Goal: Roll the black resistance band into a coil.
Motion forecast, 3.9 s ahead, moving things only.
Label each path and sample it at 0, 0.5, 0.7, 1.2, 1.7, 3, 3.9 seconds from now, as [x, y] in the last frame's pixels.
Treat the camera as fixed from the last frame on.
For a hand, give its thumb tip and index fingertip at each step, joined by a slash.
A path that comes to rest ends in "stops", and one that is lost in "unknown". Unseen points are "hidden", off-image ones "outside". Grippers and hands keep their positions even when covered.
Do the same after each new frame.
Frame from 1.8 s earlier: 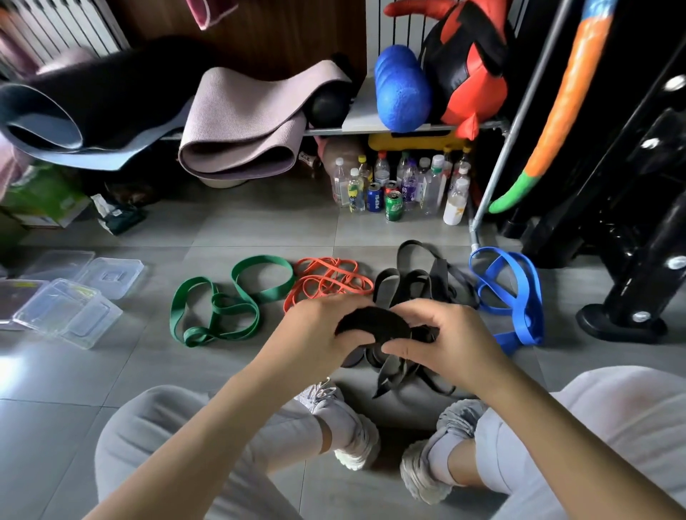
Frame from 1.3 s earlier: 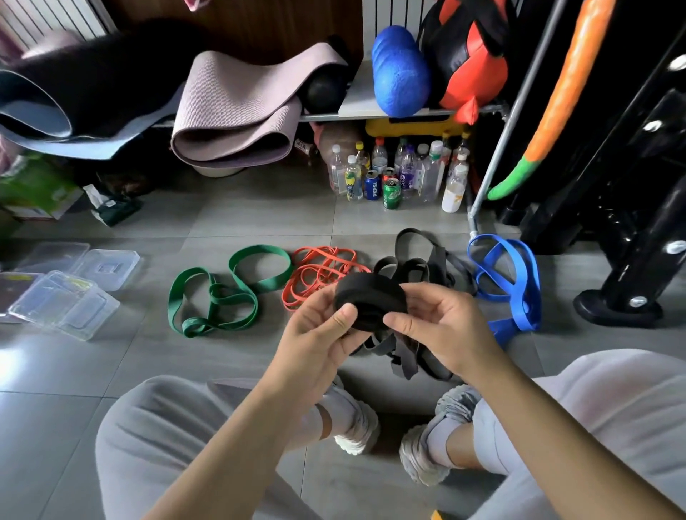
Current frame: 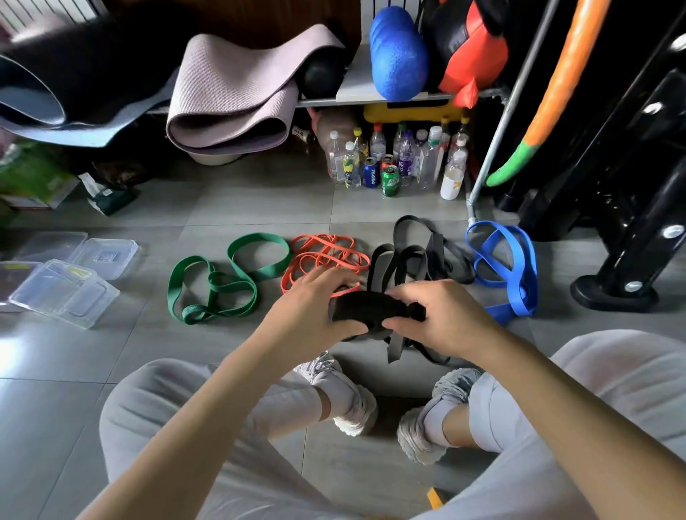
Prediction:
black resistance band: [370, 310] [370, 286] [367, 255] [374, 125] [330, 183] [346, 153] [360, 121]
tangle of black bands: [426, 257] [426, 257] [426, 257] [426, 257] [426, 257] [422, 231] [456, 115]
left hand: [363, 322]/[361, 277] [372, 298]/[371, 269] [375, 269]/[372, 237] [371, 137]/[371, 112] [338, 198]/[332, 177] [353, 158]/[351, 139] [363, 116]/[361, 105]
right hand: [383, 319]/[372, 295] [388, 309]/[382, 289] [390, 297]/[388, 276] [408, 283]/[419, 259] [408, 302]/[408, 285] [419, 230]/[439, 196] [484, 40]/[489, 46]

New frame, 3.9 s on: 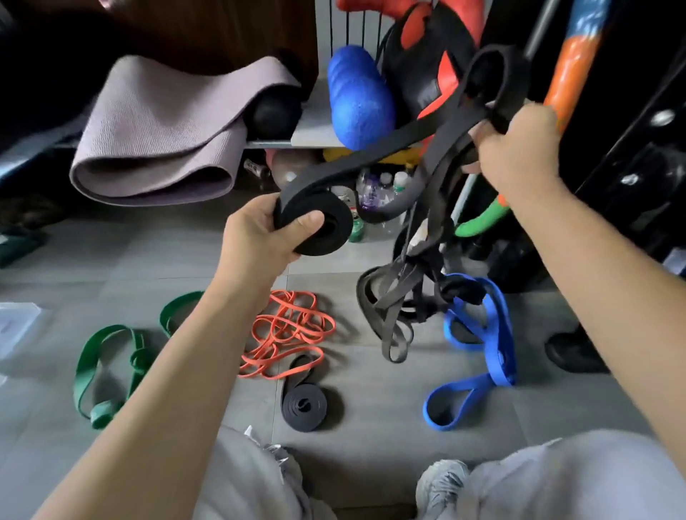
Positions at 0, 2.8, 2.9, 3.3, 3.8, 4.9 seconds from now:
black resistance band: [316, 220] hidden [303, 271] [309, 269] [292, 274] [330, 260]
tangle of black bands: [439, 204] [368, 274] [368, 274] [368, 274] [372, 308] [509, 167]
right hand: [472, 118]/[476, 123] [323, 354]/[360, 362] [341, 362]/[366, 359] [310, 342]/[337, 355] [339, 359]/[345, 362] [543, 42]/[560, 18]

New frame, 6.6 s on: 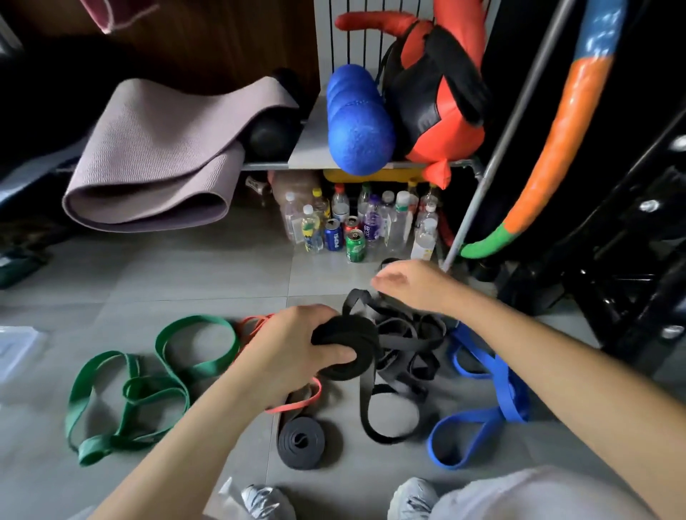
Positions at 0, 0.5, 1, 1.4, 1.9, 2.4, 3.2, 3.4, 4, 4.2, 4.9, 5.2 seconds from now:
black resistance band: [347, 346] [335, 478] outside outside outside outside outside outside outside outside outside outside
left hand: [351, 350]/[351, 333] [319, 477]/[328, 457] outside outside outside outside outside outside outside outside outside outside
right hand: [367, 280]/[379, 291] [373, 497]/[373, 443] outside outside outside outside outside outside outside outside outside outside

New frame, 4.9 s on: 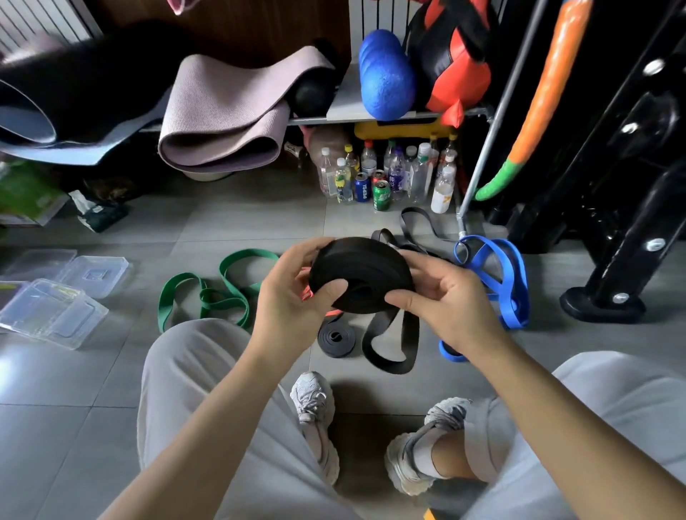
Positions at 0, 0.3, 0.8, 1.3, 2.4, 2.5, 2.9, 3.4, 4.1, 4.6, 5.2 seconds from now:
black resistance band: [360, 276] [359, 279] [345, 274] [291, 252] [263, 282] [283, 287] [345, 311] [346, 314] [347, 312] [358, 329] [331, 292]
left hand: [344, 284]/[335, 241] [353, 293]/[325, 246] [332, 273]/[333, 230] [281, 253]/[274, 211] [255, 281]/[248, 249] [274, 287]/[273, 254] [333, 312]/[341, 269] [344, 314]/[335, 280] [337, 315]/[334, 285] [348, 324]/[376, 275] [318, 293]/[310, 249]
right hand: [386, 297]/[385, 254] [386, 296]/[382, 259] [392, 316]/[394, 300] [371, 313]/[374, 314] [420, 308]/[421, 319] [414, 317]/[416, 334] [352, 323]/[352, 293] [365, 321]/[360, 297] [380, 329]/[373, 294] [369, 325]/[363, 293] [380, 311]/[384, 295]

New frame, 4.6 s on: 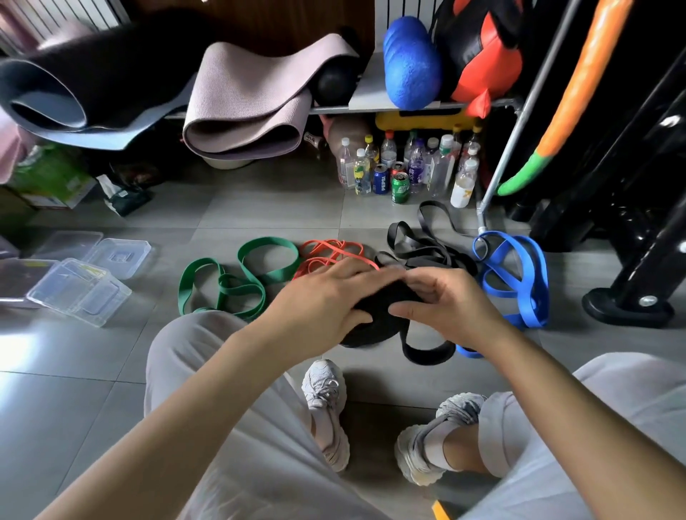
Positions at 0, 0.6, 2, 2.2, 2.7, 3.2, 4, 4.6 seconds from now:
black resistance band: [381, 314] [354, 276] [374, 225] [385, 223] [393, 311] [384, 330] stops
tangle of black bands: [429, 246] [429, 246] [429, 246] [429, 246] [429, 246] [429, 246] [429, 246] [435, 224]
black resistance band: hidden hidden hidden hidden hidden hidden [429, 260] [451, 217]
left hand: [370, 310]/[400, 261] [340, 277]/[335, 233] [361, 225]/[355, 200] [373, 216]/[373, 199] [337, 324]/[320, 318] [345, 327]/[337, 315] [381, 314]/[371, 309] [393, 266]/[385, 264]
right hand: [390, 312]/[385, 279] [401, 299]/[406, 283] [374, 221]/[401, 213] [383, 221]/[403, 217] [395, 312]/[412, 306] [389, 329]/[403, 325] [411, 283]/[414, 281] [447, 219]/[456, 221]

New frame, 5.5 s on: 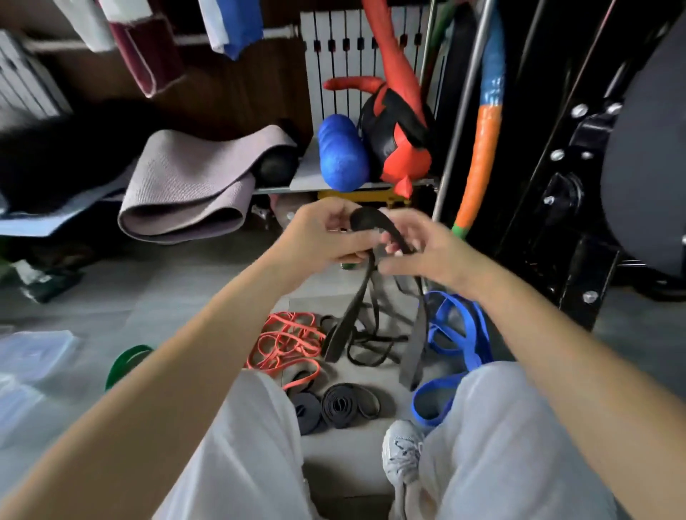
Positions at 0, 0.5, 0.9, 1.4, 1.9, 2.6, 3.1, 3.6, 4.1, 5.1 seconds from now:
black resistance band: [372, 225] [340, 212] [387, 218] [355, 311] [344, 350] [354, 358] [340, 367] [346, 398] [340, 362] [331, 349]
left hand: [375, 240]/[368, 224] [295, 221]/[295, 198] [348, 238]/[353, 215] [354, 312]/[364, 286] [315, 365]/[317, 330] [340, 380]/[348, 339] [346, 385]/[340, 359] [344, 414]/[347, 368] [332, 379]/[333, 346] [325, 363]/[323, 331]
right hand: [371, 276]/[371, 227] [431, 323]/[423, 331] [355, 338]/[383, 259] [354, 343]/[348, 295] [350, 374]/[348, 354] [366, 380]/[363, 346] [346, 402]/[340, 356] [341, 421]/[338, 402] [344, 399]/[350, 360] [344, 379]/[343, 346]

